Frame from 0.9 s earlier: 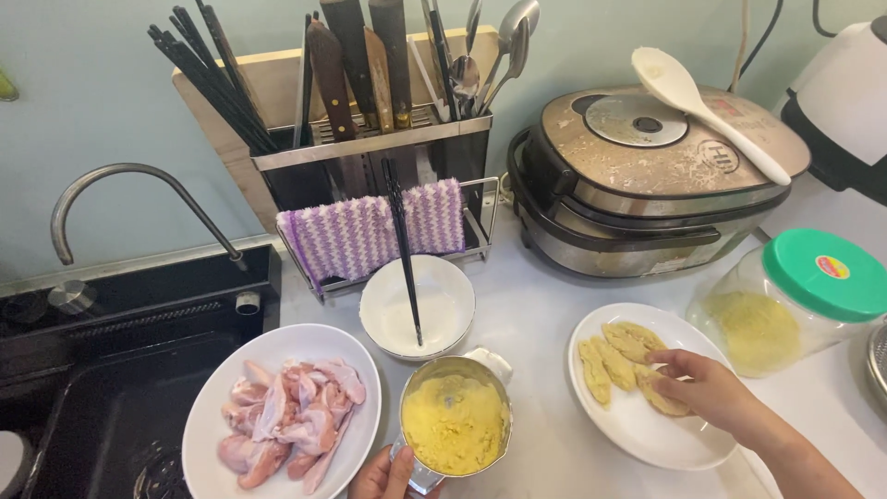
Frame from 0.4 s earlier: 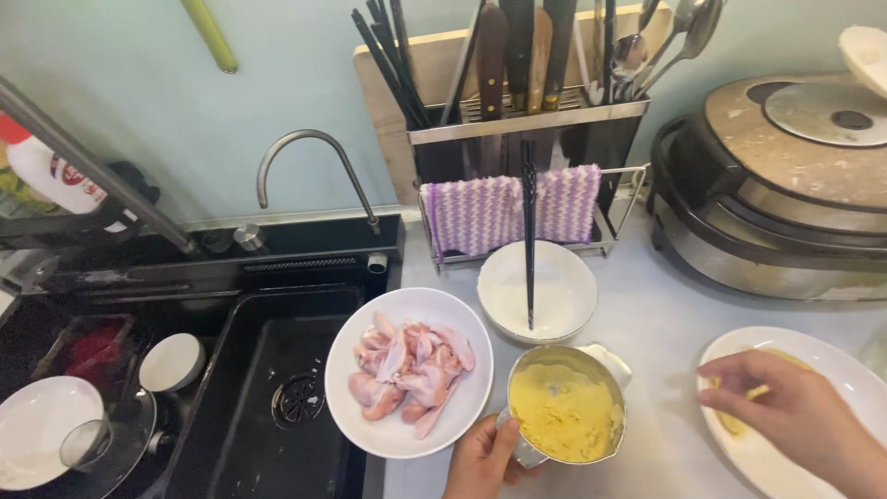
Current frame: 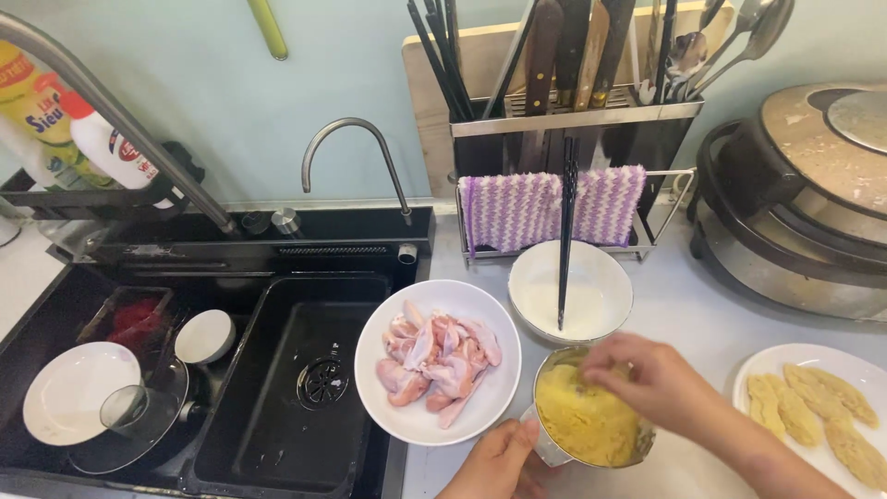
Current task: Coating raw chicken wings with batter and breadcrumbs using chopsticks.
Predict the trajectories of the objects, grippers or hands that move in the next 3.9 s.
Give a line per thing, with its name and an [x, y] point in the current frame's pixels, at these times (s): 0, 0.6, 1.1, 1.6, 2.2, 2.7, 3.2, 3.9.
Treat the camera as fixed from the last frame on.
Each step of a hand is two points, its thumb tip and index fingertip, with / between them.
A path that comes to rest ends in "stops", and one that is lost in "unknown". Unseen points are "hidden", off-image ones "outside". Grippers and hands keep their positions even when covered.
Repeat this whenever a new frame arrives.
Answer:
pair of black chopsticks: [567, 233] [570, 231] [575, 234] [578, 238] [620, 248] [678, 255] [663, 289] [642, 321]
raw chicken wing piece: hidden [397, 342] [405, 338] [409, 336] [408, 316] [558, 304] [551, 307] [553, 296]
left hand: [534, 426]/[544, 445] [412, 338]/[411, 339] [394, 324]/[398, 321] [390, 330]/[393, 325] [400, 301]/[397, 287] [537, 294]/[527, 285] [565, 426]/[556, 413] [532, 438]/[513, 459]
right hand: [593, 375]/[587, 360] [571, 235]/[576, 241] [557, 235]/[571, 244] [554, 230]/[565, 251] [589, 231]/[594, 266] [637, 260]/[641, 266] [644, 270]/[635, 295] [603, 329]/[601, 321]

